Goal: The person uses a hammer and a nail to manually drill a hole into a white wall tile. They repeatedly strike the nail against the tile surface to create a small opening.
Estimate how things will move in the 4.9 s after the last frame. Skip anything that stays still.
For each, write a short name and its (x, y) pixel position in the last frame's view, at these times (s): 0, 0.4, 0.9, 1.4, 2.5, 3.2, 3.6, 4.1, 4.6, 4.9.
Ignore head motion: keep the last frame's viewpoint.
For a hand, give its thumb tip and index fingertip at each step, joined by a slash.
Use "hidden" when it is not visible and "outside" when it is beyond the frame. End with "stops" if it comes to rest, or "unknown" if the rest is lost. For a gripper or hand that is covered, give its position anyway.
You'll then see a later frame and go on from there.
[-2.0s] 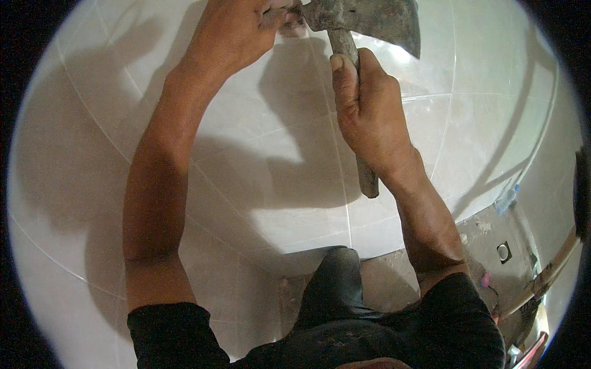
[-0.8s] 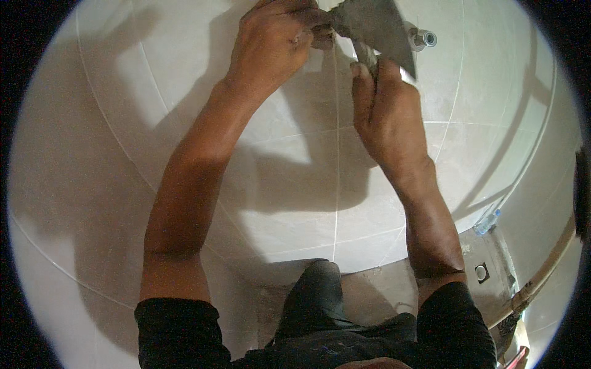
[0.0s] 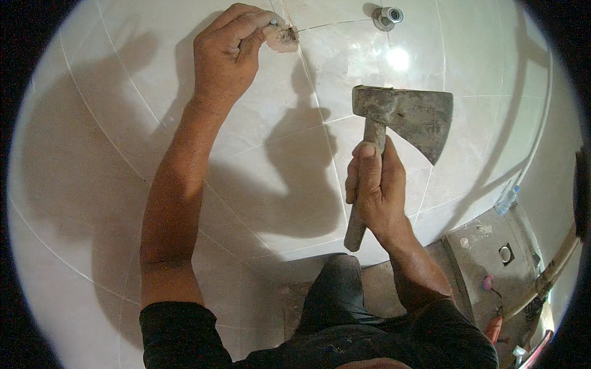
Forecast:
hatchet with wooden handle: (380, 111) (356, 97) (392, 196) (441, 279) (402, 175) (399, 158) (406, 84) (364, 47) (346, 45) (398, 63)
steel nail: (273, 23) (279, 31) (346, 227) (361, 295) (302, 47) (298, 45) (299, 44) (304, 41) (303, 46) (302, 49)
left hand: (264, 25)/(272, 18) (272, 25)/(276, 23) (285, 107)/(278, 119) (354, 286)/(360, 285) (296, 49)/(305, 48) (288, 44)/(291, 44) (291, 45)/(296, 41) (292, 43)/(299, 37) (298, 45)/(300, 40) (298, 44)/(302, 45)
right hand: (368, 145)/(358, 154) (349, 134)/(332, 140) (391, 226)/(385, 211) (432, 303)/(434, 296) (399, 216)/(395, 200) (393, 200)/(384, 181) (384, 117)/(391, 113) (354, 92)/(366, 93) (351, 83)/(367, 84) (374, 103)/(376, 106)

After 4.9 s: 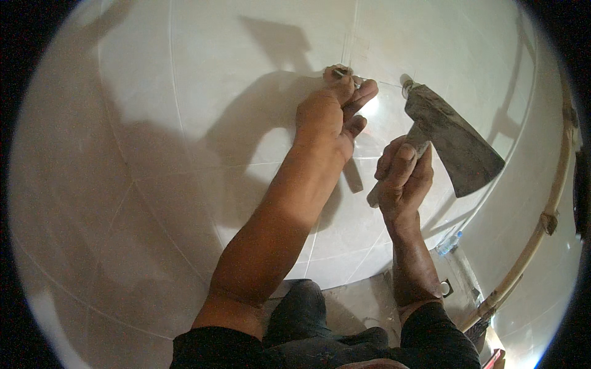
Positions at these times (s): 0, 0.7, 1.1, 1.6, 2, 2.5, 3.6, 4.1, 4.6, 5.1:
hatchet with wooden handle: (428, 124) (390, 115) (382, 95) (389, 96) (376, 92) (417, 131) (383, 120) (384, 109) (378, 304) (380, 290)
steel nail: (353, 82) (347, 82) (346, 75) (344, 76) (346, 85) (347, 96) (350, 85) (350, 79) (310, 190) (280, 154)
left hand: (353, 76)/(353, 78) (341, 78)/(343, 76) (344, 72)/(344, 70) (342, 73)/(343, 73) (344, 74)/(345, 73) (342, 87)/(347, 91) (346, 80)/(345, 78) (344, 79)/(349, 79) (310, 198)/(312, 193) (279, 168)/(287, 158)
right hand: (408, 146)/(395, 147) (364, 132)/(353, 139) (370, 126)/(363, 137) (376, 130)/(372, 137) (372, 125)/(372, 136) (397, 159)/(386, 169) (358, 143)/(346, 152) (365, 139)/(356, 147) (373, 313)/(375, 314) (370, 305)/(370, 311)

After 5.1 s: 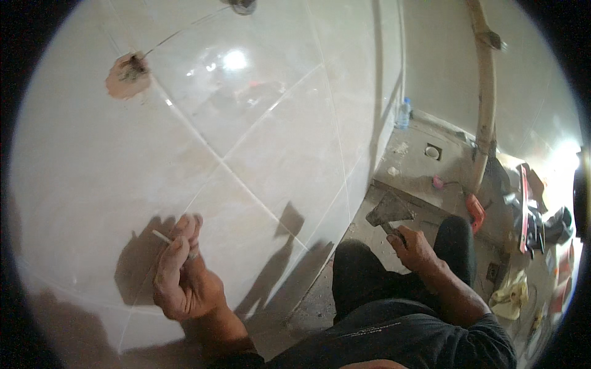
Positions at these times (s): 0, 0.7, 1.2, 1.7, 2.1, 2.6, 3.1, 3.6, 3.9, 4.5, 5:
hatchet with wooden handle: (386, 216) (452, 230) (364, 140) (244, 49) (225, 16) outside outside (244, 11) (227, 6) outside outside
steel nail: (163, 237) (111, 174) (79, 114) (99, 63) (109, 52) (127, 39) (128, 36) (108, 30) (119, 34) (121, 25) (122, 37)
left hand: (179, 249)/(174, 232) (172, 227)/(164, 209) (85, 113)/(78, 111) (103, 64)/(98, 61) (110, 57)/(105, 50) (111, 59)/(106, 45) (108, 52)/(100, 50) (107, 32)/(102, 32) (107, 50)/(106, 46) (117, 32)/(116, 29) (109, 47)/(111, 39)
right hand: (391, 237)/(395, 240) (439, 249)/(449, 245) (380, 181)/(372, 177) (270, 84)/(258, 106) (256, 44)/(234, 78) (204, 27)/(205, 52) (223, 11)/(223, 38) (252, 66)/(251, 91) (239, 57)/(243, 84) (194, 3)/(208, 27) (208, 6)/(218, 28)

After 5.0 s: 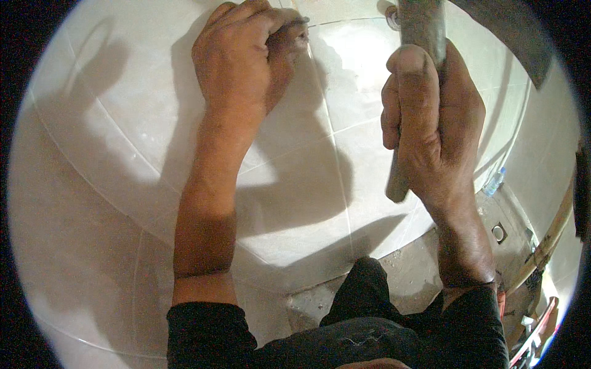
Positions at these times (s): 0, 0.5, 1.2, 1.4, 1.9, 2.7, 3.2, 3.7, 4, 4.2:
hatchet with wooden handle: (423, 17) (414, 100) (411, 27) (357, 17) (365, 22) (405, 115) (388, 123) (378, 135) (369, 98) (373, 79)
steel nail: (301, 20) (267, 10) (306, 18) (306, 14) (315, 13) (267, 4) (282, 20) (295, 36) (304, 47) (307, 43)
left hand: (286, 22)/(290, 17) (264, 19)/(266, 9) (273, 28)/(287, 13) (294, 16)/(300, 7) (291, 8)/(298, 6) (266, 17)/(266, 14) (272, 39)/(288, 26) (287, 57)/(297, 42) (287, 49)/(303, 32) (285, 48)/(302, 28)
right hand: (393, 58)/(391, 72) (404, 150)/(399, 157) (391, 91)/(391, 104) (357, 78)/(376, 86) (363, 82)/(378, 87) (394, 162)/(395, 177) (379, 169)/(386, 167) (386, 146)/(392, 113) (381, 107)/(385, 74) (381, 91)/(382, 66)

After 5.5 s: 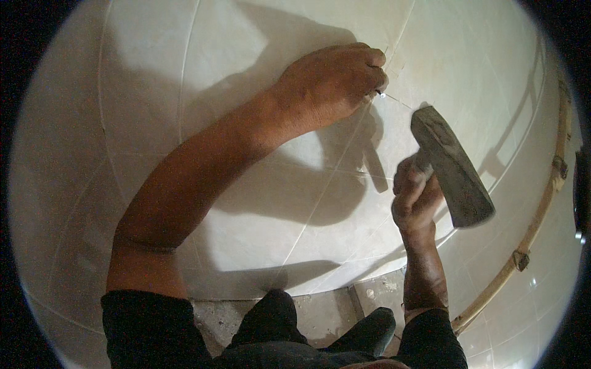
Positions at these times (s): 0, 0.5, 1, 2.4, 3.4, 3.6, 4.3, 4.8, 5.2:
hatchet with wooden handle: (440, 151) (415, 163) (410, 165) (395, 77) (403, 127) (398, 76) (402, 143) (444, 102) (458, 118)
steel nail: (380, 93) hidden hidden hidden (360, 55) (372, 53) (352, 43) (366, 52) (369, 58)
left hand: (371, 94)/(374, 87) (349, 54)/(354, 51) (351, 38)/(360, 33) (363, 48)/(367, 43) (344, 50)/(360, 48) (370, 49)/(371, 44) (351, 43)/(356, 45) (361, 51)/(362, 45) (355, 47)/(366, 50)
right hand: (398, 156)/(395, 148) (407, 180)/(380, 189) (406, 188)/(377, 187) (365, 103)/(356, 117) (384, 156)/(359, 159) (376, 111)/(374, 118) (382, 168)/(364, 176) (415, 127)/(399, 132) (410, 120)/(397, 124)

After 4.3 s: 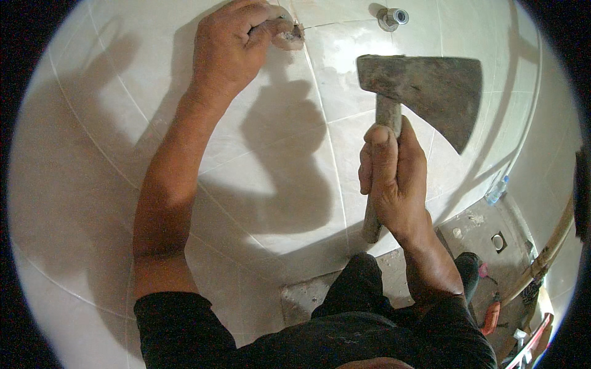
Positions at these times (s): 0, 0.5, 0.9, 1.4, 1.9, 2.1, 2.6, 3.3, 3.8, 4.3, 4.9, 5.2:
hatchet with wooden handle: (393, 85) (401, 17) (430, 26) (391, 72) (370, 85) (375, 61) (347, 26) (345, 26) (377, 86) (375, 9) (346, 1) (401, 75)
steel nail: (279, 19) (299, 16) (304, 21) (299, 20) (294, 18) (296, 16) (296, 22) (298, 15) (279, 21) (300, 14) hidden hidden
left hand: (279, 19)/(284, 18) (293, 19)/(289, 13) (283, 21)/(294, 16) (291, 57)/(299, 49) (290, 25)/(287, 22) (293, 21)/(291, 19) (284, 23)/(287, 21) (283, 20)/(291, 15) (271, 25)/(277, 14) (279, 19)/(286, 9) (289, 10)/(297, 2) (286, 15)/(289, 6)
right hand: (380, 126)/(374, 138) (380, 68)/(376, 78) (370, 63)/(370, 71) (362, 111)/(370, 118) (365, 122)/(355, 139) (371, 101)/(356, 117) (352, 64)/(347, 81) (339, 68)/(350, 80) (366, 125)/(365, 135) (346, 50)/(359, 62) (345, 41)/(361, 52) (378, 111)/(383, 120)

